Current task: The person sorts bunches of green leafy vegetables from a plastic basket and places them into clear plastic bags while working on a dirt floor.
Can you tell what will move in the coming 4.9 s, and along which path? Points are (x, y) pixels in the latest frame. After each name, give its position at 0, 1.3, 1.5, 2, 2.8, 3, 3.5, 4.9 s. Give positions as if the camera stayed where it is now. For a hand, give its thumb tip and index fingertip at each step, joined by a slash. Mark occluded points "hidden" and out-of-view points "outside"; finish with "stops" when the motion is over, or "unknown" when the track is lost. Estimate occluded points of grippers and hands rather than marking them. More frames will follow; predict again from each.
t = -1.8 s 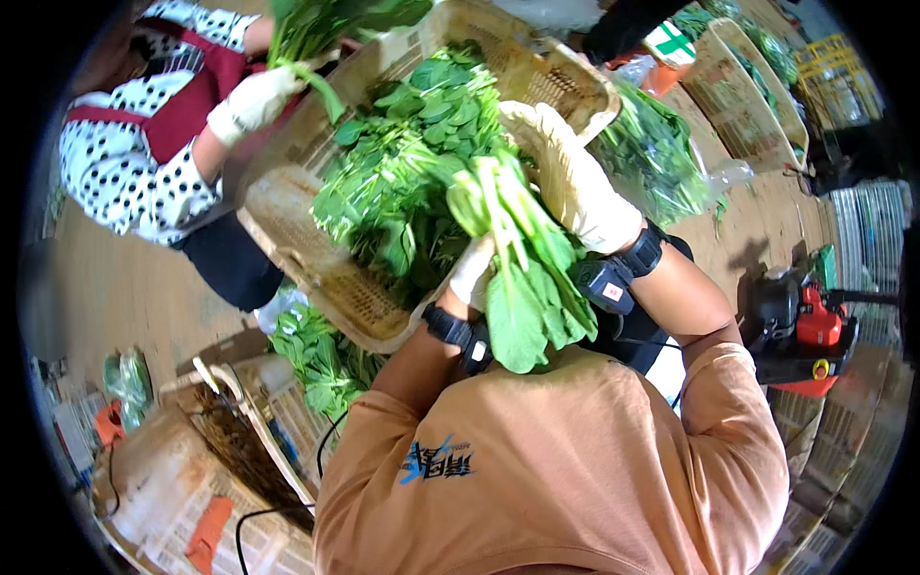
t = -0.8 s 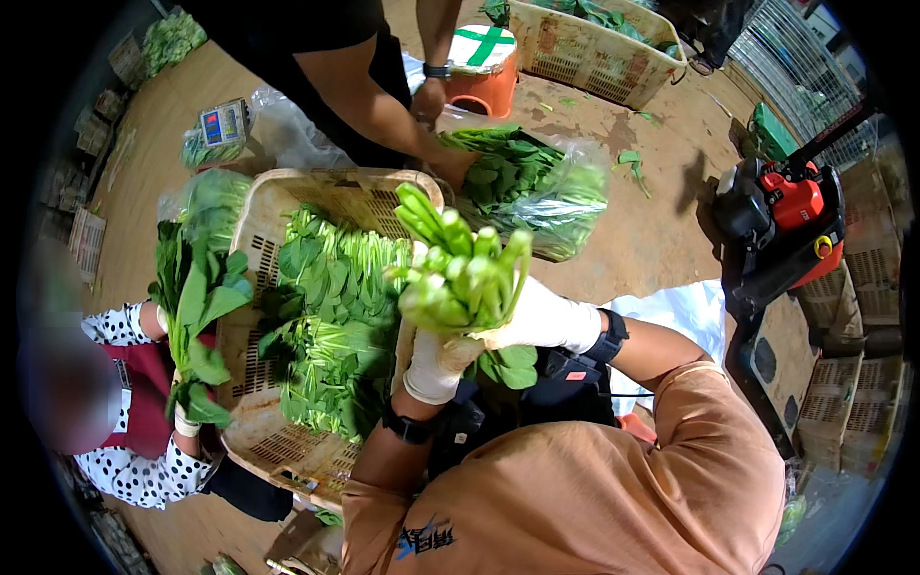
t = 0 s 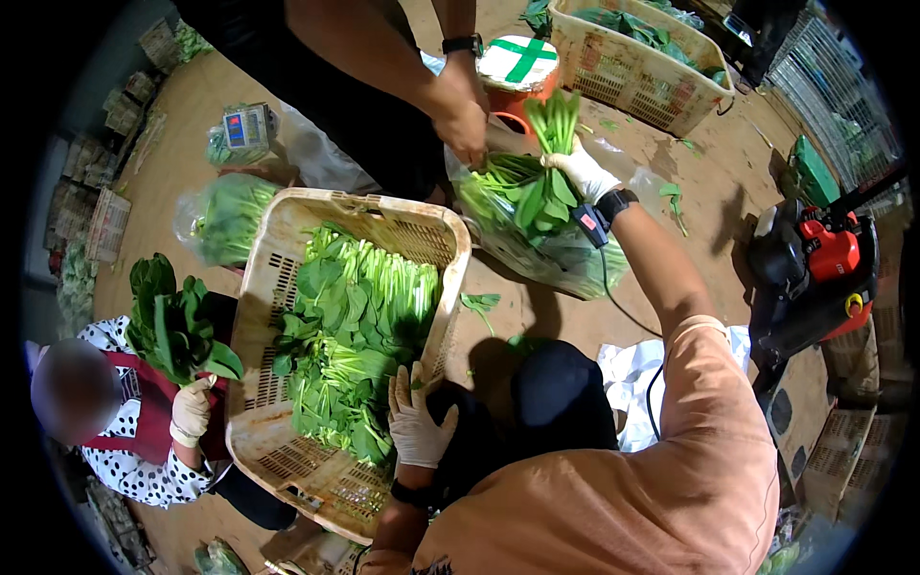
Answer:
bunch of leafy greens: (549, 172) (548, 177) (524, 185) hidden hidden hidden hidden hidden
bunch of leafy greens: hidden hidden hidden hidden (369, 372) (388, 352) (341, 431) (398, 496)
beige plastic basket of greens: (349, 352) (349, 352) (349, 352) (349, 352) (336, 366) (352, 353) (341, 384) (341, 384)
left hand: (452, 407)/(416, 367) (459, 397)/(424, 360) (450, 407)/(413, 369) (374, 385)/(372, 363) (346, 357)/(337, 356) (352, 348)/(343, 349) (342, 426)/(336, 425) (336, 527)/(333, 514)
right hand: (543, 159)/(548, 132) (552, 145)/(566, 141) (545, 135)/(548, 130) (441, 356)/(428, 337) (392, 334)/(402, 325) (394, 332)/(405, 325) (362, 382)/(342, 349) (396, 507)/(372, 491)

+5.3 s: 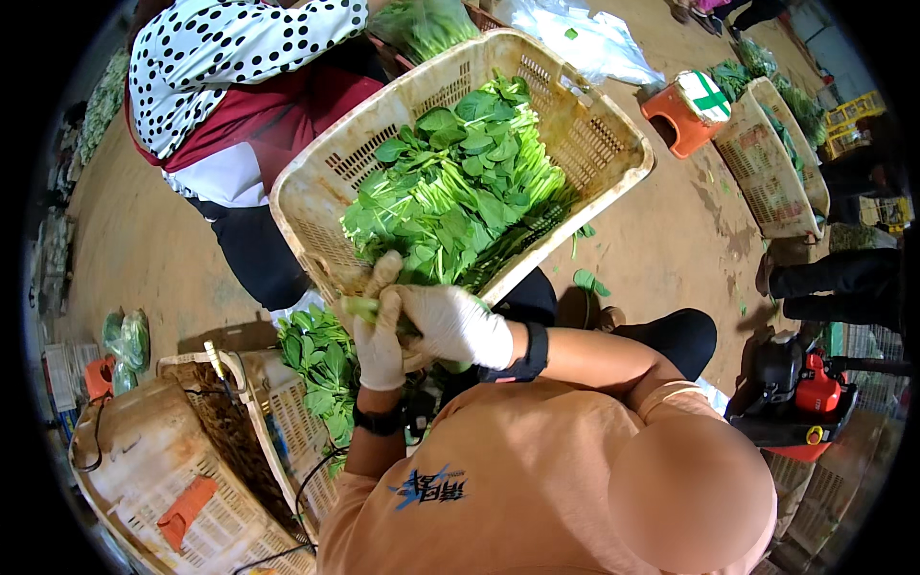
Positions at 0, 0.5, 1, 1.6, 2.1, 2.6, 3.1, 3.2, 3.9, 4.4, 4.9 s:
bunch of leafy greens: (407, 323) (399, 239) (403, 235) (384, 238) (386, 236) (423, 229) (403, 234) (382, 240) (420, 254) (416, 233) (425, 180)
left hand: (387, 294)/(386, 273) (361, 198)/(365, 197) (386, 204)/(377, 193) (355, 204)/(351, 201) (364, 207)/(353, 203) (414, 199)/(410, 182) (358, 208)/(343, 205) (353, 211)/(337, 210) (392, 209)/(394, 187) (402, 213)/(387, 190) (411, 201)/(399, 177)
right hand: (410, 332)/(398, 293) (475, 172)/(474, 174) (465, 167)/(463, 166) (438, 158)/(437, 163) (454, 180)/(461, 178) (415, 213)/(408, 179) (453, 186)/(457, 186) (446, 195)/(451, 190) (436, 153)/(420, 161) (418, 266)/(419, 194) (416, 189)/(423, 127)

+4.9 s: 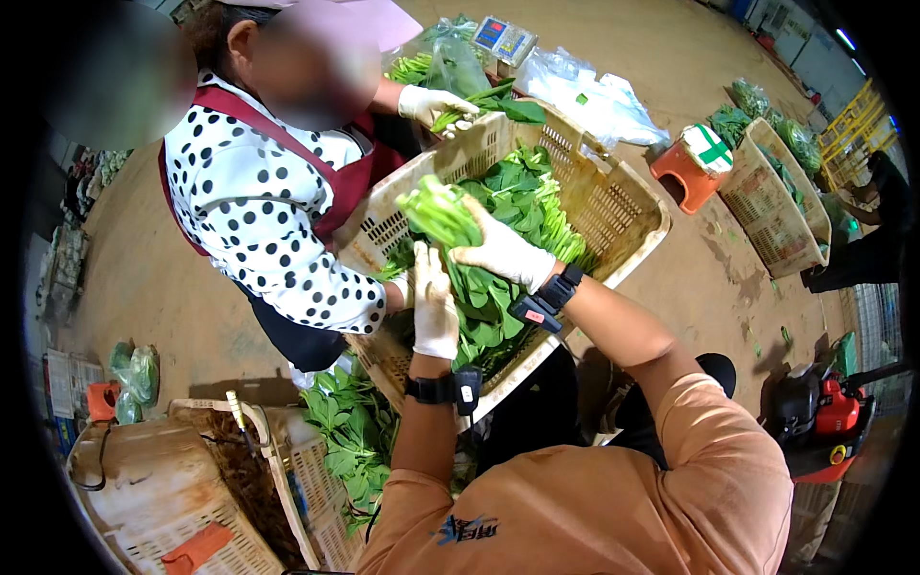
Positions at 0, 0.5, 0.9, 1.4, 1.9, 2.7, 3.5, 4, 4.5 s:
bunch of leafy greens: (463, 252) (411, 362) (416, 357) (489, 265) (469, 269) (614, 337) (528, 381) (548, 350) (612, 339)
clear plastic bag: hidden hidden hidden hidden hidden hidden hidden (743, 444) (697, 452)
left hand: (449, 272)/(434, 247) (378, 348)/(367, 332) (385, 340)/(370, 323) (483, 249)/(460, 237) (465, 254)/(442, 243) (604, 299)/(605, 280) (515, 359)/(537, 351) (554, 350)/(577, 332) (614, 287)/(626, 264)
right hand: (456, 261)/(459, 199) (502, 237)/(496, 215) (636, 226)/(628, 217) (545, 182)/(554, 192) (534, 161)/(538, 158) (623, 232)/(617, 244) (577, 225)/(563, 219) (556, 391)/(583, 326) (710, 453)/(705, 461)

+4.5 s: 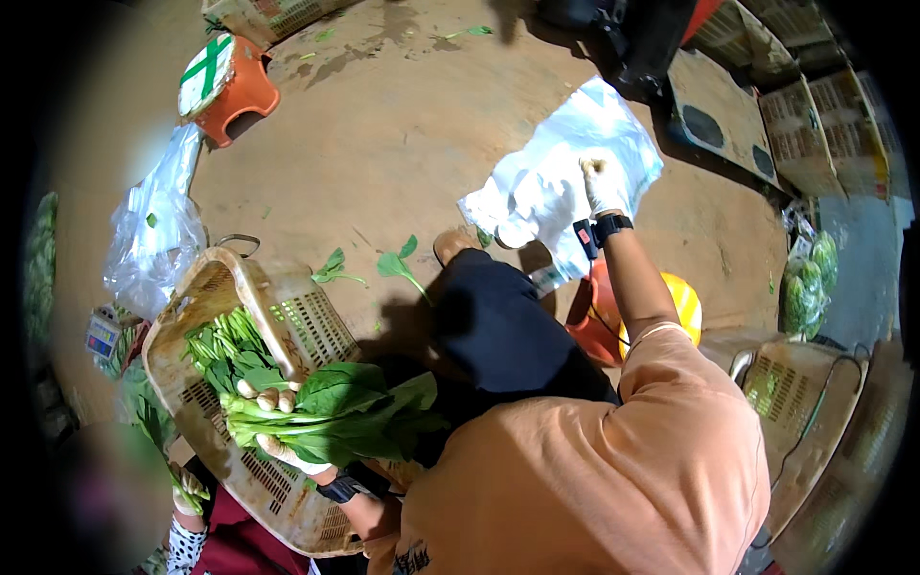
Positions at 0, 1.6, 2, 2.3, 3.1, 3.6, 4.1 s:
bunch of leafy greens: (331, 414) (257, 397) (277, 396) (284, 398) (314, 422) (358, 436) (342, 429)
clear plastic bag: (568, 180) (587, 125) (285, 170) (212, 357) (267, 410) (254, 407) (257, 401)
left hand: (266, 438)/(245, 389) (190, 394)/(175, 358) (222, 407)/(195, 317) (242, 401)/(201, 321) (284, 406)/(257, 368) (344, 433)/(299, 368) (334, 410)/(276, 368)
right hand: (578, 159)/(586, 165) (661, 45)/(650, 47) outside (186, 87)/(180, 139) (268, 259)/(273, 270) (274, 321)/(282, 314) (279, 334)/(277, 333)

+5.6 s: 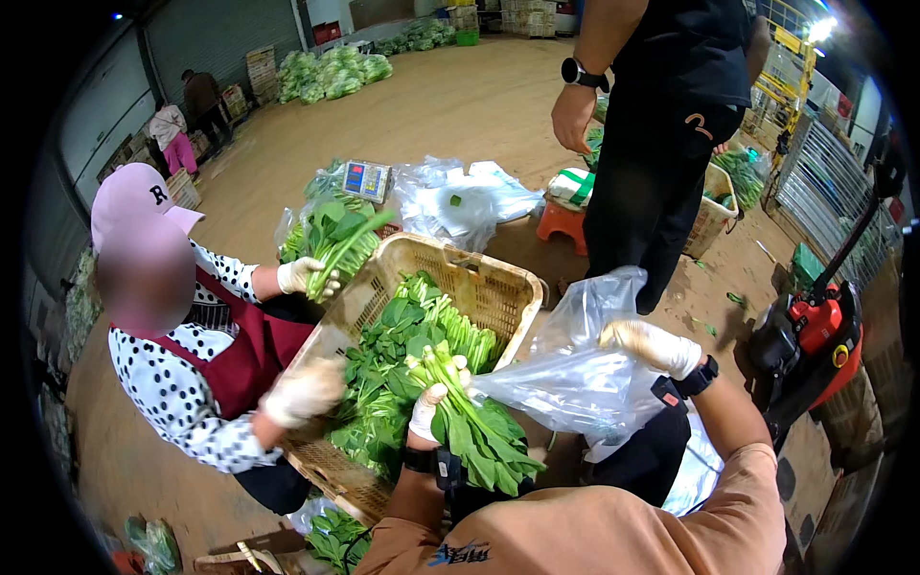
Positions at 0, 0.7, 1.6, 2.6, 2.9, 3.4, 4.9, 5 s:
bunch of leafy greens: (471, 420) (485, 413) (593, 405) (556, 361) (559, 349) (586, 361) (564, 371) (564, 371)
clear plastic bag: (582, 367) (737, 202) (655, 351) (596, 368) (614, 364) (631, 396) (570, 366) (570, 366)
left hand: (443, 392)/(460, 363) (450, 376)/(466, 355) (613, 361)/(622, 354) (524, 320)/(522, 323) (519, 313)/(542, 311) (569, 333)/(581, 334) (444, 407)/(452, 421) (427, 421)/(435, 429)
right hand: (613, 348)/(603, 348) (748, 195)/(747, 186) (708, 351)/(696, 342) (698, 370)/(692, 362) (720, 397)/(725, 382) (713, 441)/(716, 409) (559, 350)/(542, 331) (546, 370)/(529, 350)

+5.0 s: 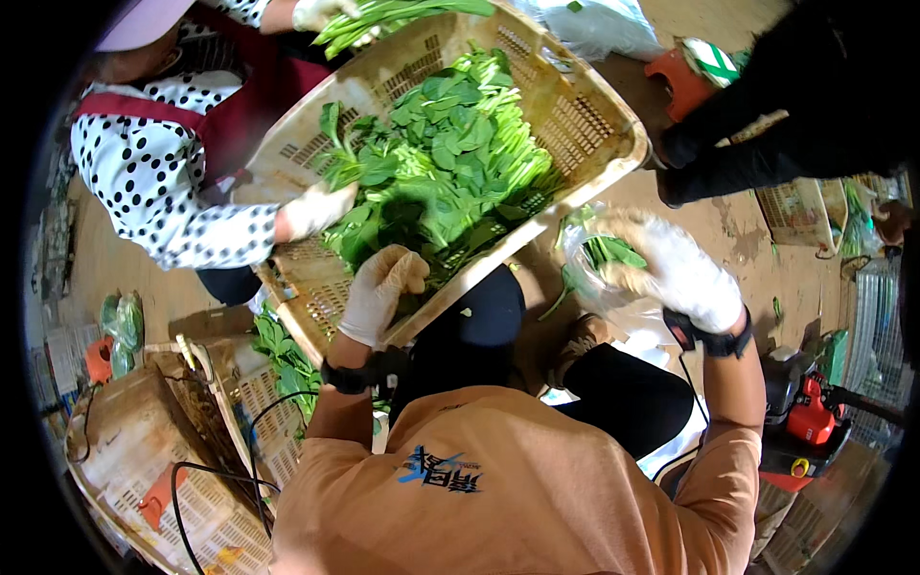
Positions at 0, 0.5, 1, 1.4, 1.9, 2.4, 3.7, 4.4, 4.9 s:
bunch of leafy greens: hidden hidden hidden hidden (473, 85) (466, 94) (380, 238) (373, 250) (372, 254)
beige plastic basket of greens: (438, 165) (438, 165) (438, 165) (438, 165) (435, 163) (436, 154) (408, 177) stops
left hand: (412, 254)/(419, 267) (399, 212)/(394, 201) (471, 209)/(479, 198) (475, 147)/(473, 142) (501, 99)/(484, 58) (476, 95)/(452, 55) (322, 222)/(357, 184) (314, 215)/(343, 182) (325, 223)/(352, 203)
right hand: (613, 275)/(603, 229) (637, 407)/(644, 371) (669, 410)/(682, 393) (658, 238)/(668, 190) (588, 148)/(604, 134) (587, 143)/(599, 135) (346, 191)/(350, 153) (433, 113)/(412, 96) (312, 197)/(319, 177)

